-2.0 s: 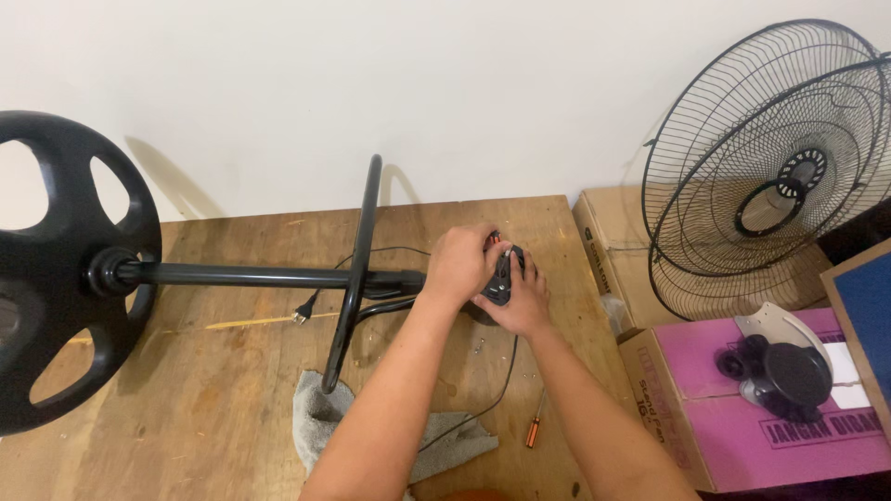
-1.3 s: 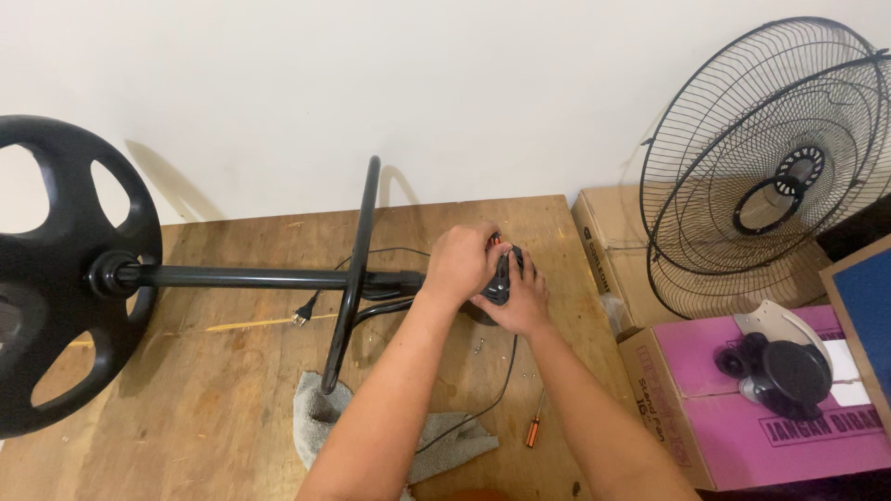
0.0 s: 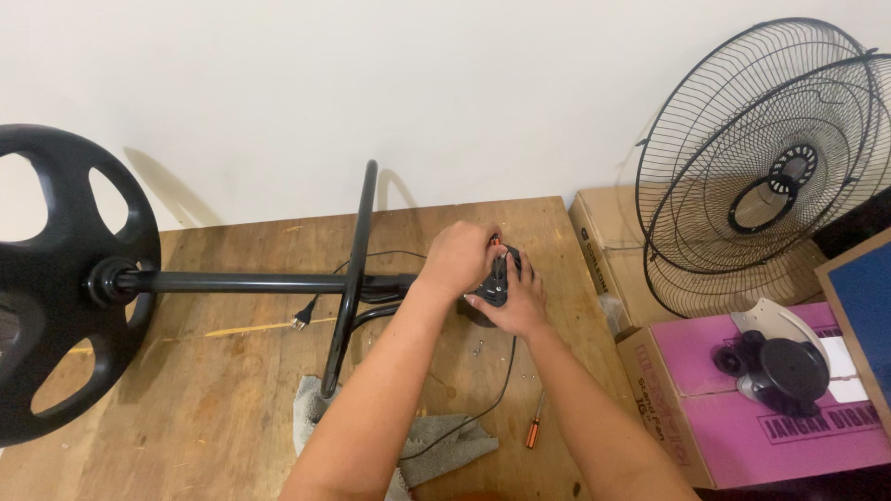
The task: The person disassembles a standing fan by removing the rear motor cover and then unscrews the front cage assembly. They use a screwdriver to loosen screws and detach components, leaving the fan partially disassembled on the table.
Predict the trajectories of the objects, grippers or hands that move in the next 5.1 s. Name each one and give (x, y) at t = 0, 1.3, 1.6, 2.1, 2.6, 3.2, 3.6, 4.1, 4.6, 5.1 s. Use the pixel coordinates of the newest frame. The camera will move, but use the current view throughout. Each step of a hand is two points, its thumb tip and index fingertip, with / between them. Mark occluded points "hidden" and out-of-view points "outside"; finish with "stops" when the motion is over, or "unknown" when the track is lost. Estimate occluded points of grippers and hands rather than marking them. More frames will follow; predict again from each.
red and black handled screwdriver: (496, 242) hidden (518, 267) hidden hidden hidden hidden hidden hidden hidden
left hand: (502, 246)/(494, 242) (520, 227)/(515, 231) (508, 255)/(501, 250) (490, 245)/(490, 243) (525, 231)/(521, 235) (512, 234)/(507, 234) (522, 262)/(517, 231) (514, 253)/(511, 247) (515, 241)/(513, 233) (517, 230)/(511, 235)

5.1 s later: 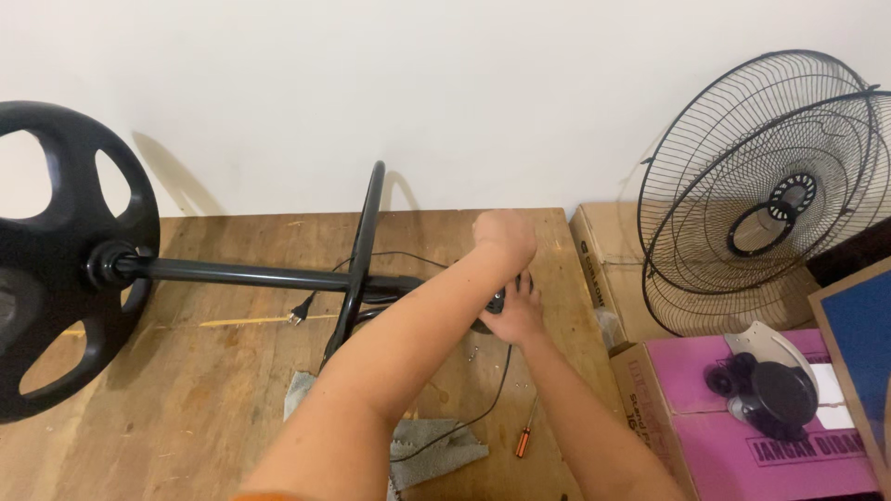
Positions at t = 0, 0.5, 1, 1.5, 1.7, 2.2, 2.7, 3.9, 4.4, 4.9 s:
left hand: (519, 236)/(513, 240) (517, 229)/(514, 233) (529, 236)/(522, 208) (518, 235)/(515, 238) (512, 234)/(507, 239) (513, 231)/(508, 234) (527, 233)/(511, 240) (516, 236)/(509, 229) (518, 243)/(506, 224) (523, 238)/(498, 245)
right hand: (473, 309)/(505, 264) (471, 308)/(508, 261) (475, 309)/(505, 263) (475, 309)/(506, 262) (475, 310)/(505, 263) (469, 308)/(514, 264) (473, 308)/(507, 263) (499, 300)/(513, 290) (495, 298)/(504, 290) (495, 299)/(504, 290)

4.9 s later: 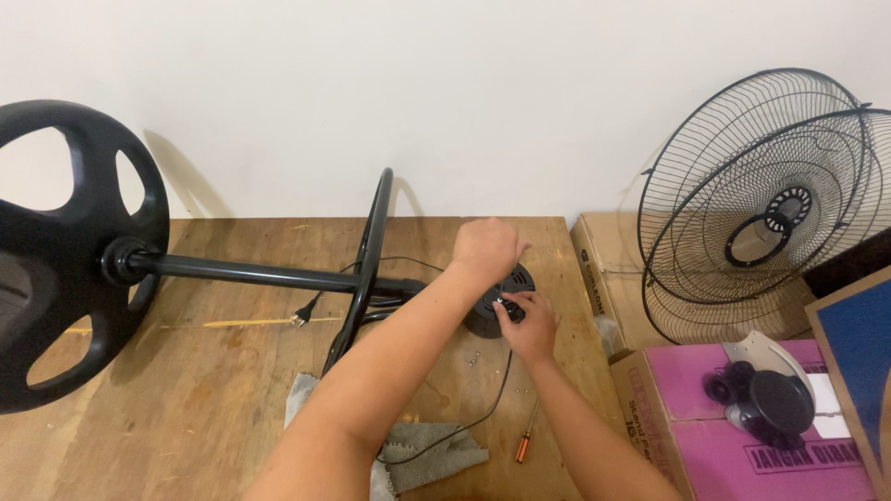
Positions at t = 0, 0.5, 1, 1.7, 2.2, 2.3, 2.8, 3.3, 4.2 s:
red and black handled screwdriver: hidden (464, 257) (440, 262) (447, 272) (451, 266) stops
left hand: (526, 246)/(501, 253) (461, 232)/(447, 249) (439, 241)/(427, 261) (452, 257)/(439, 268) (461, 251)/(444, 262) stops

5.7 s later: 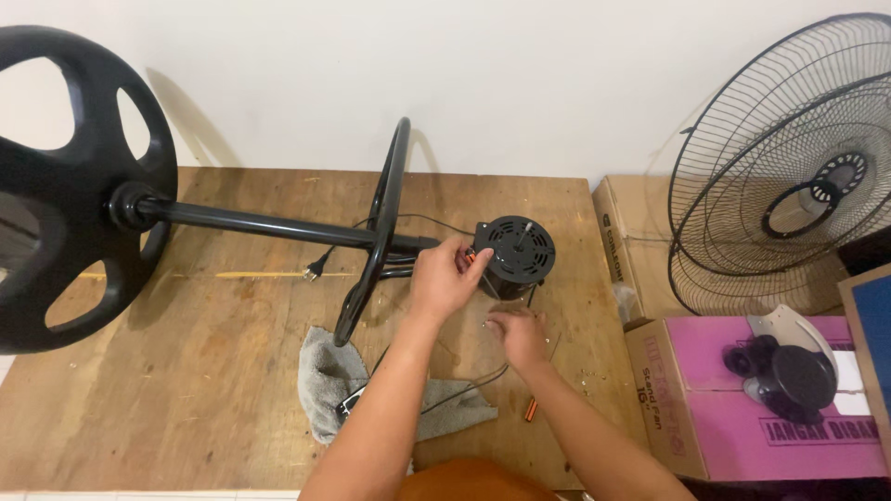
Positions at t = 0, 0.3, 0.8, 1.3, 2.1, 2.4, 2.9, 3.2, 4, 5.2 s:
red and black handled screwdriver: (469, 260) (449, 286) (452, 288) (457, 291) (464, 287) (464, 276) (488, 217) (487, 213) (482, 213) hidden
left hand: (489, 252)/(465, 261) (468, 281)/(449, 282) (467, 282)/(450, 281) (470, 292)/(459, 287) (472, 287)/(461, 285) (472, 278)/(460, 279) (494, 218)/(483, 219) (492, 216)/(481, 217) (491, 214)/(478, 214) (511, 225)/(503, 204)
right hand: (489, 325)/(491, 318) (489, 320)/(491, 315) (507, 315)/(503, 308) (490, 322)/(487, 314) (484, 319)/(485, 311) (499, 309)/(508, 315) (490, 277)/(528, 231) stops

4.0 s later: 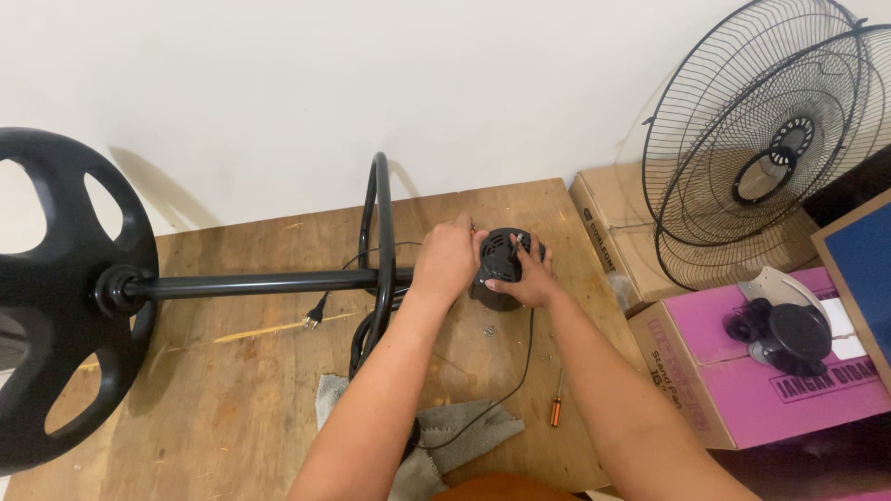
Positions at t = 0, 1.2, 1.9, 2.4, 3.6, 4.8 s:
left hand: (484, 231)/(471, 233) (503, 237)/(491, 218) (471, 245)/(474, 240) (492, 232)/(493, 232) (506, 238)/(494, 238) (498, 240)/(485, 241)

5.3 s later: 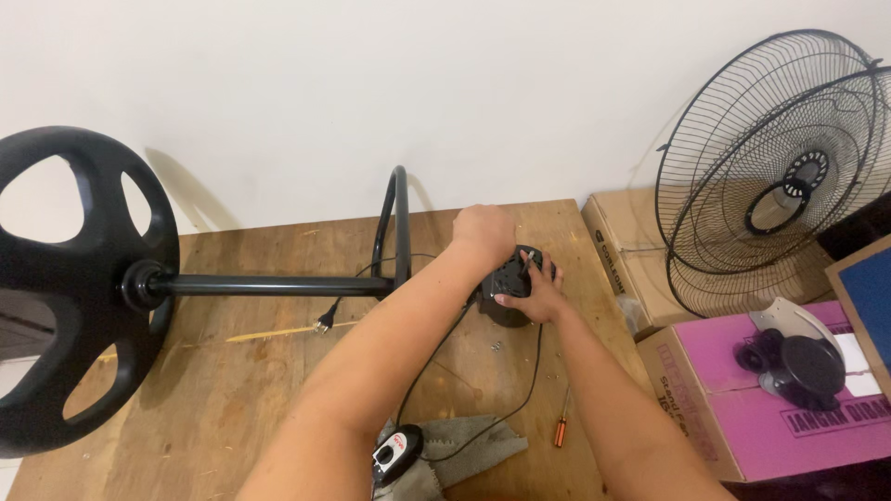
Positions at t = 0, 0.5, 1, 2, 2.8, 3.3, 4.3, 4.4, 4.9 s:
right hand: (499, 306)/(526, 253) (499, 304)/(526, 253) (499, 305)/(525, 254) (498, 304)/(527, 254) (500, 303)/(527, 252) (500, 304)/(527, 253) (476, 290)/(482, 285) (479, 291)/(486, 288) (485, 295)/(488, 293)

